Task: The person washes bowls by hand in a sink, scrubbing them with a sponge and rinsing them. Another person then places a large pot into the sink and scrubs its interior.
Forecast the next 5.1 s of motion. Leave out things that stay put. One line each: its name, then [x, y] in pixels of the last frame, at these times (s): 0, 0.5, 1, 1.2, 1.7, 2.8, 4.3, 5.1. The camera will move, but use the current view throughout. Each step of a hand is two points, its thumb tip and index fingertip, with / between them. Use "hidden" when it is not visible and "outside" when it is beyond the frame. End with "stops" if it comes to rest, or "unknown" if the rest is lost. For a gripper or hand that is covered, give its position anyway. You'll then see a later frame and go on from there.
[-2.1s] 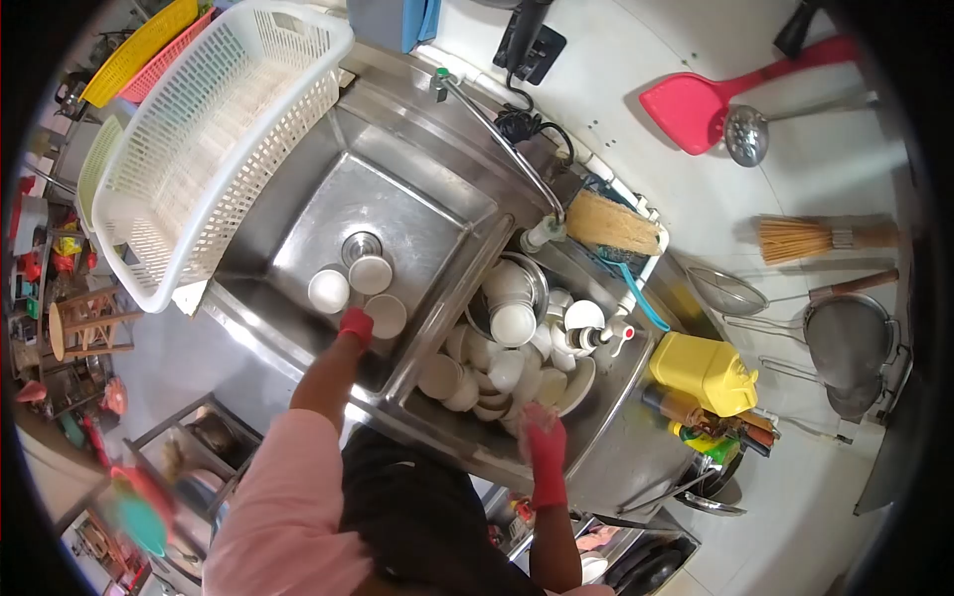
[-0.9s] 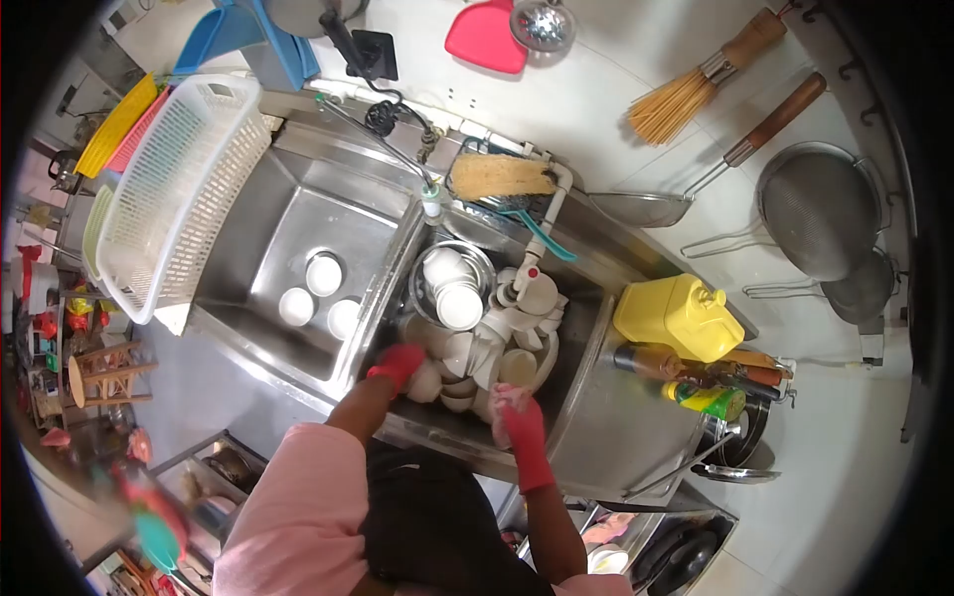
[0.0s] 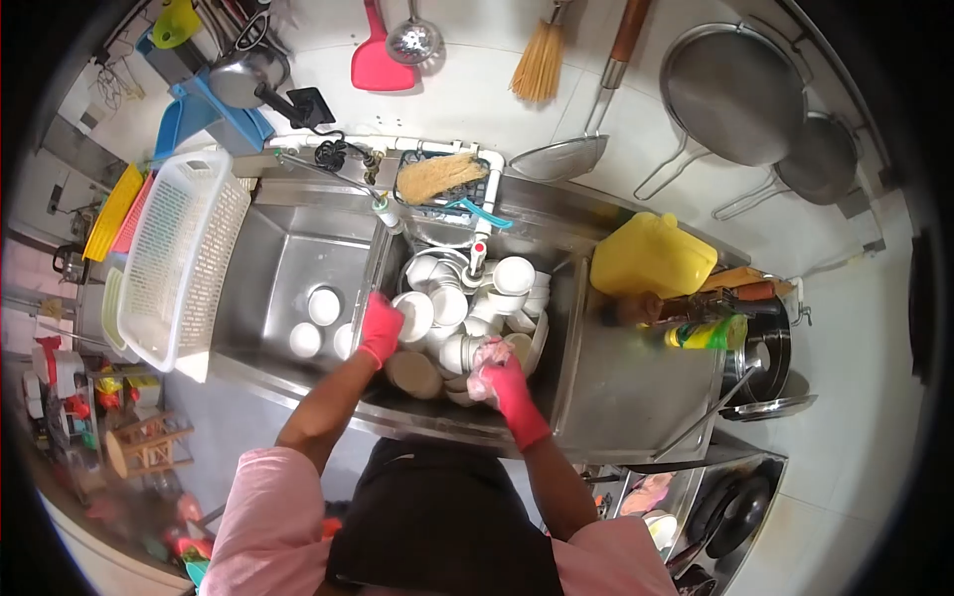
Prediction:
pink soapy dishcloth: [487, 368] [450, 339] [447, 337] [437, 348] [429, 318] [433, 338] [468, 345] [459, 361]
small white bowl: [411, 316] [445, 354] [445, 353] [452, 357] [447, 363] [449, 379] [440, 333] [441, 340]
left hand: [398, 307]/[386, 298] [438, 334]/[441, 326] [435, 334]/[444, 329] [437, 327]/[446, 323] [443, 344]/[451, 341] [450, 346]/[453, 347] [427, 332]/[425, 310] [437, 329]/[457, 328]
right hand: [483, 366]/[487, 349] [446, 335]/[456, 322] [441, 338]/[452, 332] [439, 357]/[436, 353] [442, 329]/[443, 309] [432, 341]/[435, 332] [451, 347]/[455, 338] [466, 336]/[456, 340]

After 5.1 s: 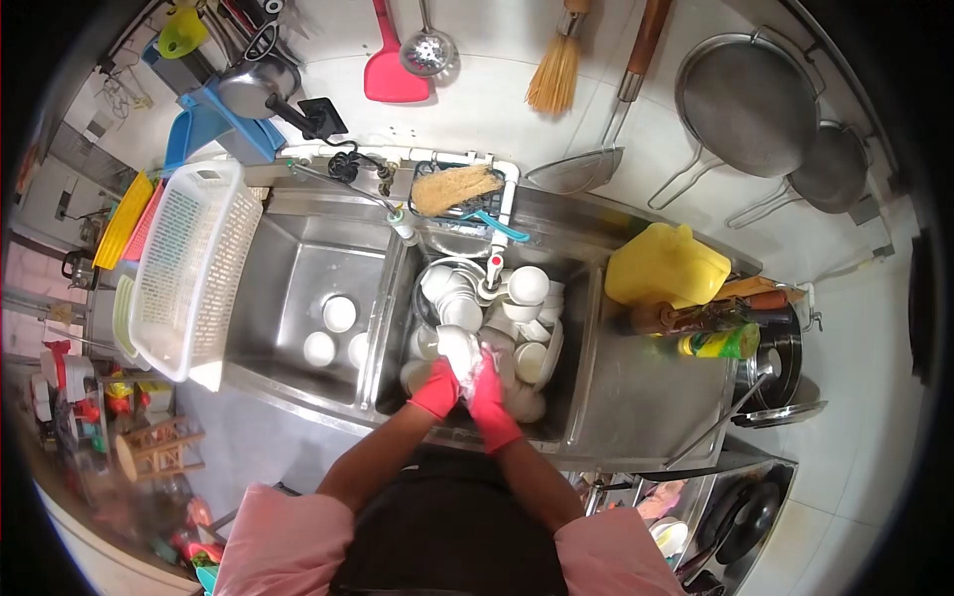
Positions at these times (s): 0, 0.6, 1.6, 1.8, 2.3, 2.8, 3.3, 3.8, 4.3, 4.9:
pink soapy dishcloth: [475, 372] [483, 361] [461, 362] [467, 352] [461, 356] [476, 360] [473, 369] [486, 374] [482, 379] [529, 387]
small white bowl: [456, 350] [447, 349] [464, 377] [466, 369] [459, 376] [461, 341] [411, 327] [327, 357] [356, 365] [356, 365]
left hand: [452, 340]/[473, 338] [449, 350]/[448, 343] [459, 349]/[463, 342] [457, 347]/[461, 343] [451, 359]/[460, 352] [447, 341]/[448, 330] [397, 327]/[397, 327] [324, 348]/[324, 351] [333, 351]/[331, 346] [425, 361]/[420, 355]
right hand: [483, 348]/[472, 351] [471, 361]/[468, 365] [458, 369]/[463, 362] [457, 345]/[460, 353] [470, 350]/[466, 342] [462, 360]/[470, 345] [464, 385]/[466, 372] [484, 383]/[489, 367] [476, 381]/[480, 364] [523, 381]/[530, 366]

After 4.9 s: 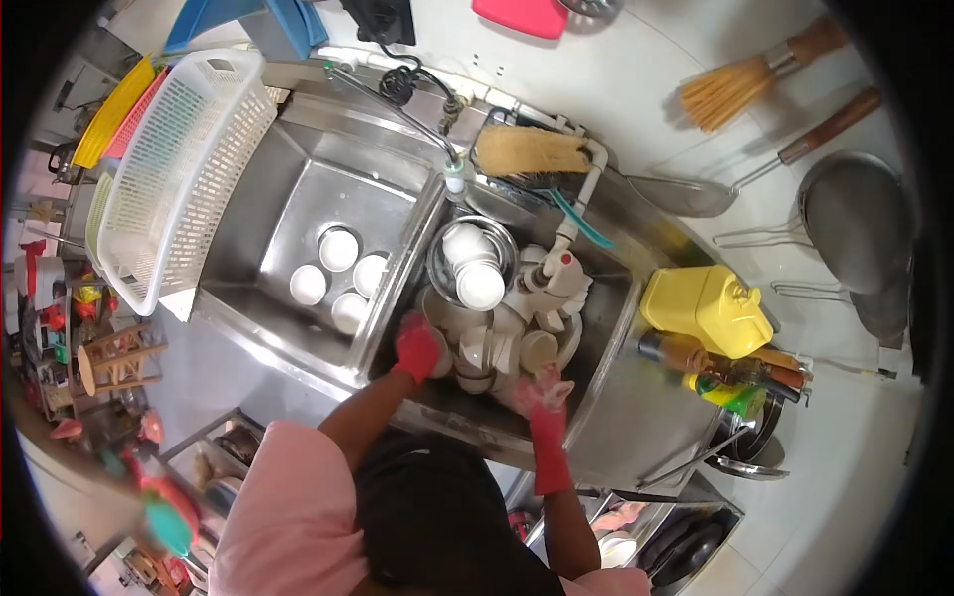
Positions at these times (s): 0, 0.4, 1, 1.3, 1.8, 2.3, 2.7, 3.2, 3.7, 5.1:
pink soapy dishcloth: [544, 392] [542, 405] [518, 363] [502, 331] [462, 345] [460, 347] [472, 344] [468, 328] [496, 350] [518, 352]
small white bowl: hidden hidden [454, 287] [467, 328] [462, 370] [449, 361] [452, 346] [457, 376] [468, 355] [478, 358]
left hand: [431, 330]/[426, 322] [428, 294]/[422, 290] [454, 274]/[459, 249] [460, 311]/[453, 298] [461, 327]/[465, 326] [444, 325]/[453, 323] [444, 333]/[454, 309] [465, 334]/[466, 323] [460, 334]/[474, 317] [492, 353]/[508, 364]
right hand: [541, 385]/[549, 368] [533, 398]/[540, 385] [515, 363]/[514, 353] [490, 353]/[505, 327] [453, 351]/[466, 343] [469, 338]/[481, 330] [488, 338]/[489, 330] [456, 333]/[460, 318] [480, 358]/[479, 362] [519, 344]/[520, 329]

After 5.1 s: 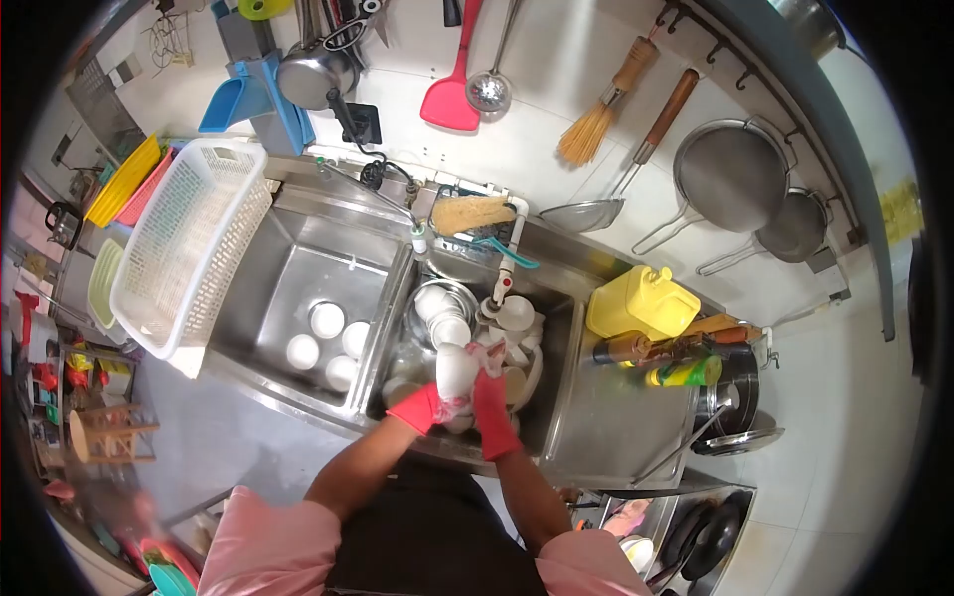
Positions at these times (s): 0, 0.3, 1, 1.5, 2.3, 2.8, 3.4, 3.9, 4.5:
pink soapy dishcloth: [484, 361] [486, 351] [476, 363] [440, 389] [475, 403] [481, 395] [511, 414] [516, 419] [469, 355]
small white bowl: [455, 371] [449, 368] [460, 378] [413, 358] [319, 348] stops
small white bowl: hidden hidden hidden hidden hidden hidden hidden [420, 351] [440, 355]
left hand: [465, 368]/[480, 374] [462, 368]/[476, 373] [450, 360]/[456, 358] [403, 344]/[395, 334] [315, 366]/[308, 362] [310, 315]/[300, 301] [399, 379]/[395, 381] [411, 342]/[409, 333] [431, 346]/[429, 343]
right hand: [484, 352]/[484, 344] [478, 344]/[477, 340] [450, 370]/[455, 348] [423, 387]/[425, 362] [490, 389]/[473, 388] [491, 383]/[477, 384] [515, 415]/[504, 408] [518, 422]/[507, 413] [471, 357]/[470, 352]

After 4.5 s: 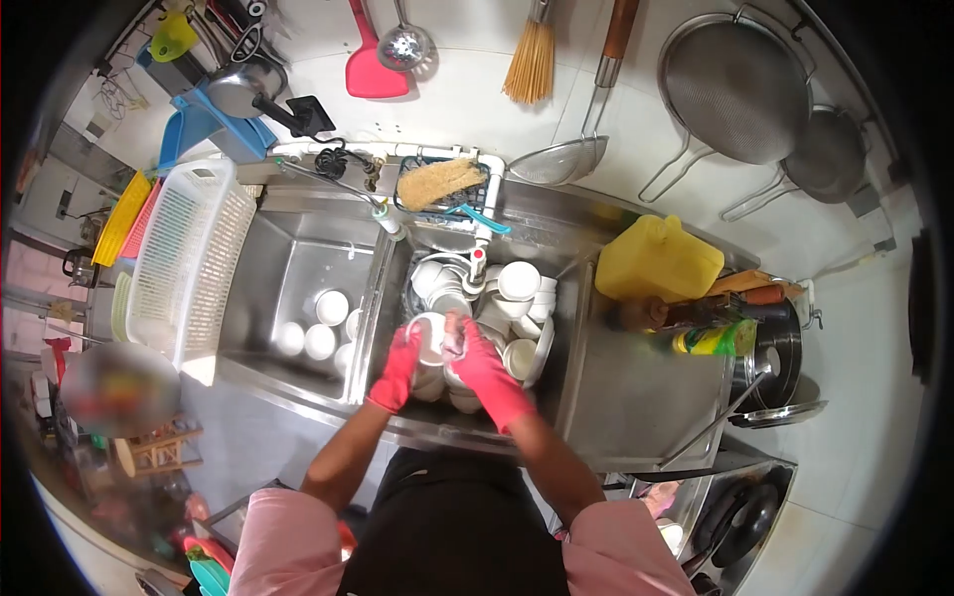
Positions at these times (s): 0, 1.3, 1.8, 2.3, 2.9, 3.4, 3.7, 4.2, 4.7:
pink soapy dishcloth: [455, 337] [440, 350] [454, 343] [460, 365] [470, 368] [475, 359] [461, 361] [451, 342] [467, 372]
small white bowl: [429, 338] [449, 365] [448, 366] [447, 343] [454, 349] [454, 343] [449, 340] [447, 358] [443, 346]
left hand: [416, 330]/[418, 326] [433, 340]/[436, 330] [445, 337]/[450, 330] [430, 334]/[438, 315] [440, 342]/[452, 319] [437, 347]/[434, 320] [435, 345]/[424, 320] [446, 360]/[457, 361] [444, 352]/[444, 352]
right hand: [455, 339]/[457, 333] [426, 351]/[431, 328] [443, 352]/[439, 335] [459, 355]/[457, 352] [470, 355]/[465, 358] [464, 368]/[466, 367] [457, 362]/[450, 363] [450, 335]/[445, 319] [471, 356]/[459, 361]

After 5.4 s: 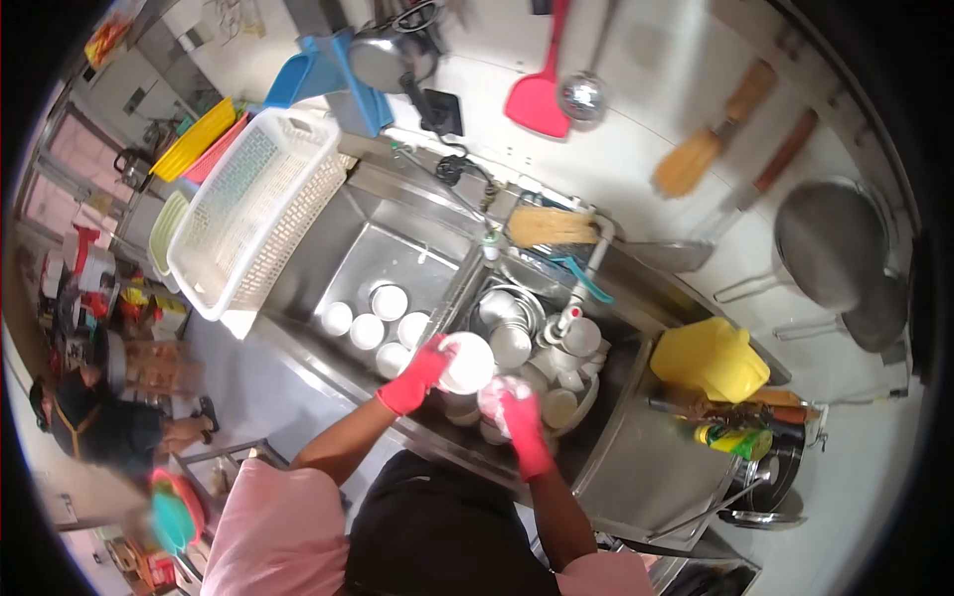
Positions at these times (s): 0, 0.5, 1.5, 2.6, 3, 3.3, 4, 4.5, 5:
pink soapy dishcloth: [502, 396] [508, 411] [552, 432] [553, 399] [513, 382] [503, 387] [545, 382] [519, 390] [516, 399]
small white bowl: [465, 362] [429, 291] stops
small white bowl: hidden hidden hidden [507, 381] [506, 400] [499, 405] [500, 400] [511, 411] [497, 420]
left hand: [455, 346]/[449, 340] [423, 289]/[419, 284] [494, 347]/[488, 347] [496, 372]/[492, 367] [506, 373]/[504, 370] [499, 366]/[502, 368] [492, 373]/[497, 375] [505, 396]/[515, 388] [508, 392]/[518, 383]
right hand: [499, 384]/[498, 379] [509, 402]/[512, 403] [556, 427]/[551, 426] [535, 407]/[550, 380] [506, 379]/[506, 379] [509, 393]/[518, 391] [548, 390]/[550, 381] [527, 403]/[539, 379] [511, 389]/[509, 367]

